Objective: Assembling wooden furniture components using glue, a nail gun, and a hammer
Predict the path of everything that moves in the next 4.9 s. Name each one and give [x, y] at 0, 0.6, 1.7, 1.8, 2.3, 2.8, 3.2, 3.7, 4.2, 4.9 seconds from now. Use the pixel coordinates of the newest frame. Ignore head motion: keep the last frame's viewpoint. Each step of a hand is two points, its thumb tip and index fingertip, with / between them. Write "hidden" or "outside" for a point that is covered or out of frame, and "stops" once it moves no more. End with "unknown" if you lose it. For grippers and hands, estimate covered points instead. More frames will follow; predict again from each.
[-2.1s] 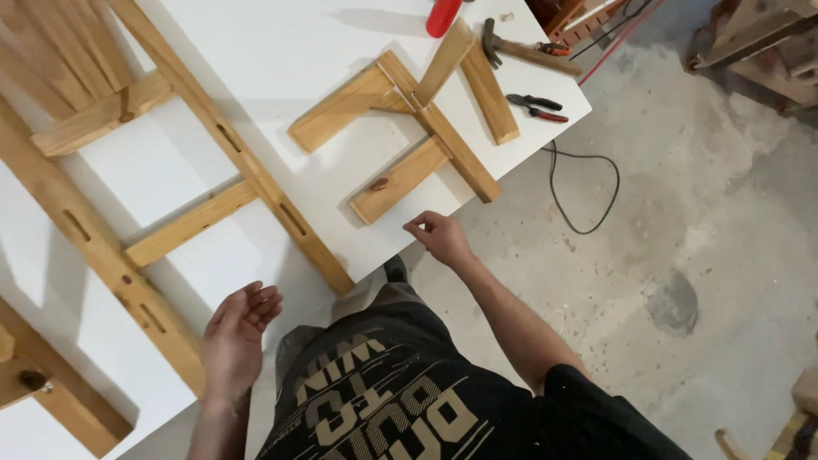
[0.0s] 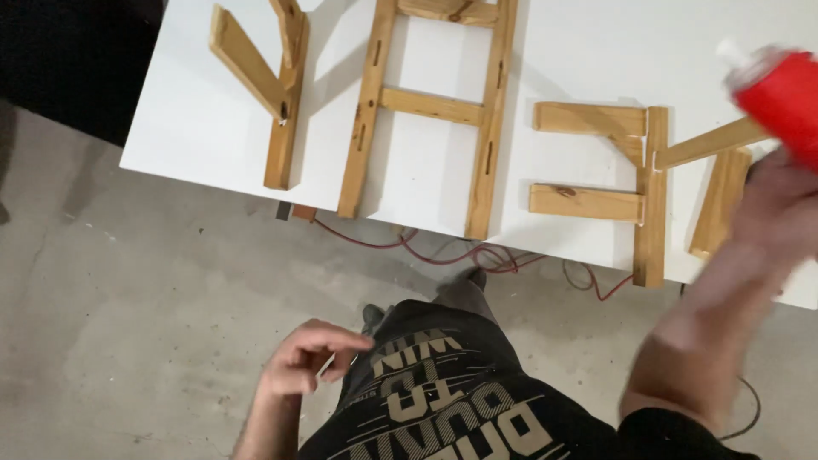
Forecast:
red glue bottle: hidden [465, 175] [359, 93] [358, 101] [369, 106] [414, 128] [434, 164] [438, 169] [439, 153] outside
wooden chair leg with two rails and a brace: [275, 87] [275, 87] [275, 87] [275, 87] [281, 68] [275, 60] [275, 52] [275, 52] [278, 27] [290, 82]
left hand: [317, 382]/[367, 352] [296, 259]/[299, 255] outside outside outside outside outside outside outside [278, 60]/[267, 32]

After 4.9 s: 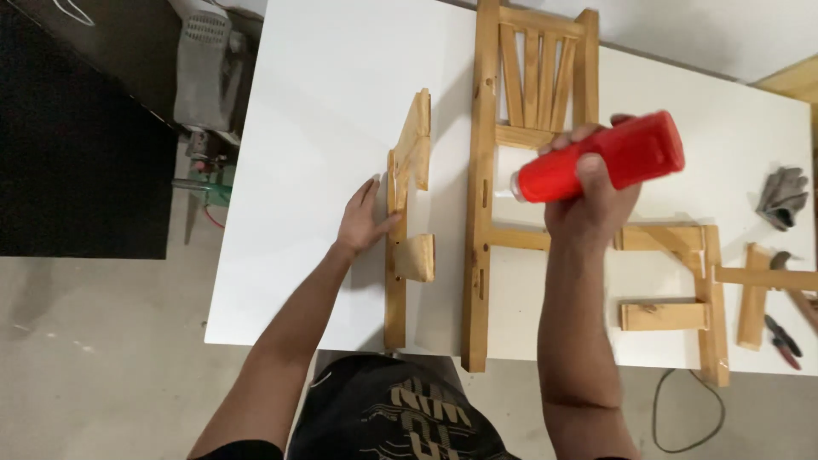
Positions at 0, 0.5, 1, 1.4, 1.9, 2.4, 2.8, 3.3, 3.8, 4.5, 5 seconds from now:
red glue bottle: [596, 158] [446, 40] [413, 50] [417, 86] [408, 64] [386, 63] [383, 47] [387, 23] [393, 50] [488, 35] [499, 56]
left hand: [401, 218]/[376, 181] [396, 224]/[376, 184] [391, 216]/[376, 184] [378, 206]/[381, 185] [400, 226]/[383, 184] [400, 227]/[381, 184] [399, 227]/[380, 183] [397, 228]/[380, 185] [396, 226]/[378, 184] [392, 226]/[378, 186] [391, 229]/[377, 191]
right hand: [582, 156]/[619, 118] [410, 50]/[430, 25] [386, 52]/[407, 33] [398, 60]/[416, 45] [382, 57]/[402, 40] [358, 78]/[387, 55] [351, 59]/[382, 28] [354, 32]/outside [358, 69]/[385, 13] [469, 13]/[490, 10] [501, 28]/[507, 32]

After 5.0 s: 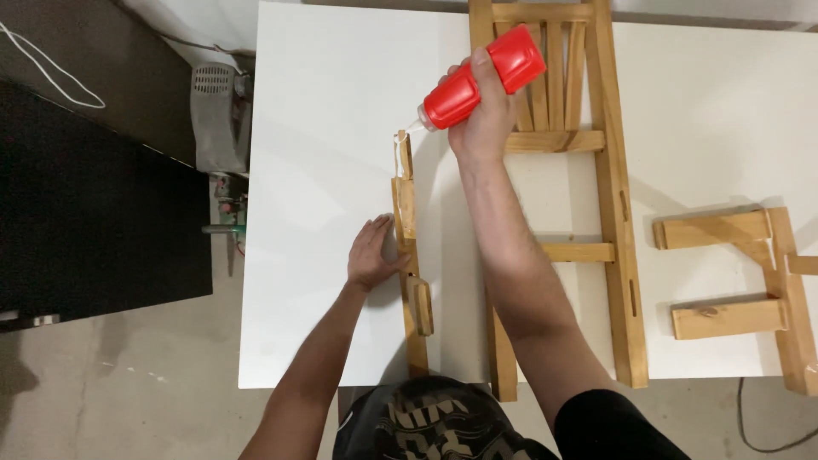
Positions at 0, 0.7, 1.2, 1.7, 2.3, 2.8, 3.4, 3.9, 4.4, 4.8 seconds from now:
red glue bottle: [481, 80] [482, 128] [478, 83] [484, 136] [471, 169] [473, 142] [466, 173] [531, 284] [512, 257] [512, 274]
left hand: [406, 255]/[389, 218] [406, 256]/[389, 221] [407, 256]/[388, 221] [406, 256]/[388, 221] [412, 256]/[390, 218] [408, 254]/[390, 217] [409, 254]/[390, 218] [408, 257]/[391, 222] [426, 327]/[414, 268] [428, 326]/[417, 275]
right hand: [476, 54]/[487, 52] [474, 106]/[482, 106] [471, 63]/[482, 59] [467, 119]/[483, 111] [444, 162]/[473, 141] [448, 133]/[476, 114] [437, 167]/[466, 148] [518, 278]/[546, 243] [519, 246]/[524, 234] [520, 263]/[517, 255]

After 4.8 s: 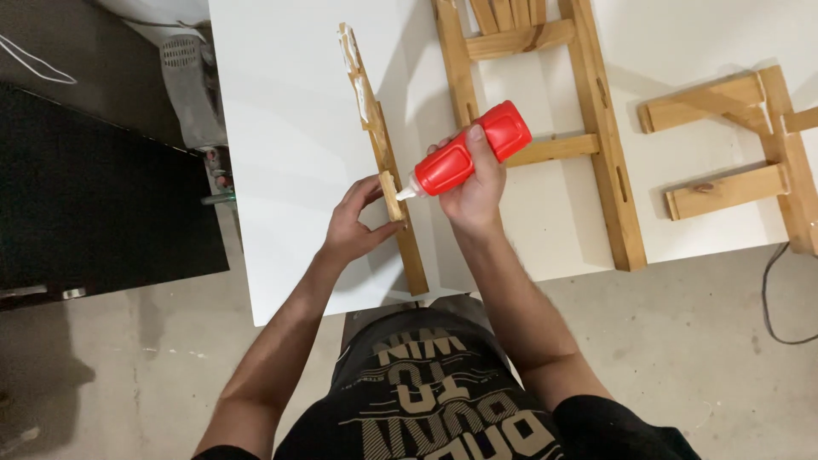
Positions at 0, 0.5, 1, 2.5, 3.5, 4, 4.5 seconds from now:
red glue bottle: [469, 149] [465, 139] [469, 153] [361, 140] [432, 136] [441, 118] [660, 143]
left hand: [404, 226]/[384, 176] [404, 226]/[384, 177] [405, 226]/[382, 177] [416, 216]/[401, 170] [416, 223]/[399, 170] [408, 222]/[396, 173] [418, 245]/[374, 233]
right hand: [472, 132]/[473, 131] [463, 121]/[472, 119] [444, 144]/[465, 128] [321, 179]/[340, 117] [389, 160]/[412, 118] [411, 122]/[433, 92] [681, 127]/[661, 131]

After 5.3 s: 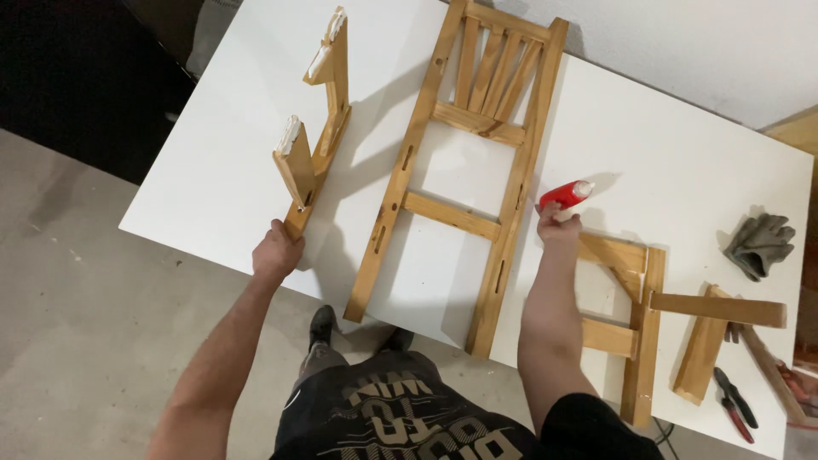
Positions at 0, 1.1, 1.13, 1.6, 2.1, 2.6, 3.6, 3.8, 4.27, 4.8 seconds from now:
wooden chair leg with two rails and a brace: [317, 151] [494, 223] [493, 225] [464, 197] [466, 194] [562, 244] [488, 225] [469, 211] [464, 203] [458, 199]
left hand: [301, 239]/[282, 236] [364, 307]/[369, 307] [360, 291]/[363, 291] [370, 245]/[377, 229] [361, 244]/[370, 231] [361, 247]/[371, 234] [377, 268]/[373, 241] [389, 272]/[382, 227] [389, 261]/[384, 226] [392, 258]/[386, 225]
right hand: [575, 214]/[540, 207] [473, 131]/[509, 139] [467, 131]/[503, 137] [431, 134]/[454, 100] [434, 134]/[472, 98] [569, 227]/[578, 214] [461, 181]/[509, 146] [437, 170]/[482, 135] [429, 159]/[475, 128] [423, 155]/[466, 124]

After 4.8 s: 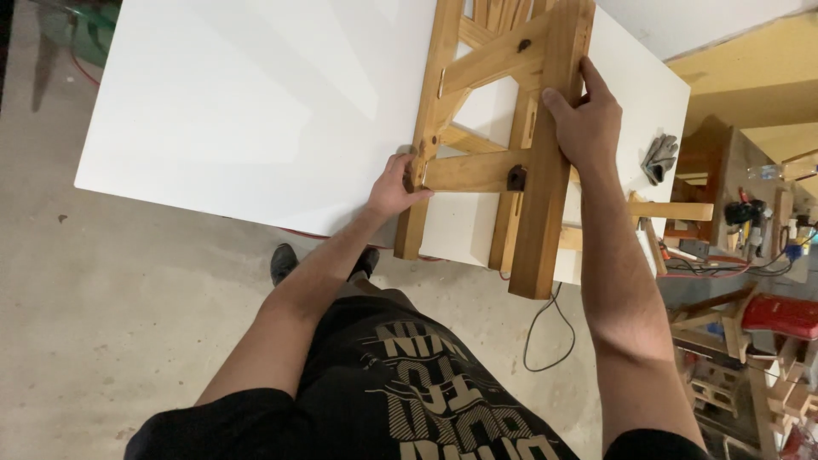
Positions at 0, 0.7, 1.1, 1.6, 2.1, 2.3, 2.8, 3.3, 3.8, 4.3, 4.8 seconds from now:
wooden chair leg with two rails and a brace: [539, 134] [526, 134] [518, 130] [517, 135] [480, 115] [451, 104] [444, 95] [549, 128] [523, 147] [513, 145] [504, 144]
left hand: [431, 193]/[413, 157] [430, 193]/[412, 160] [429, 192]/[411, 161] [458, 107]/[450, 92] [466, 83]/[449, 76] [427, 86]/[417, 92] [428, 81]/[424, 78] [461, 70]/[456, 33] [529, 149]/[553, 87] unknown
right hand: [550, 92]/[586, 59] [535, 91]/[570, 57] [525, 85]/[562, 50] [544, 87]/[568, 56] [497, 224]/[499, 195] [518, 233]/[507, 242] [493, 240]/[478, 235] [504, 230]/[503, 233] [551, 249]/[553, 244] [638, 261]/[643, 253] [639, 244]/[655, 238]

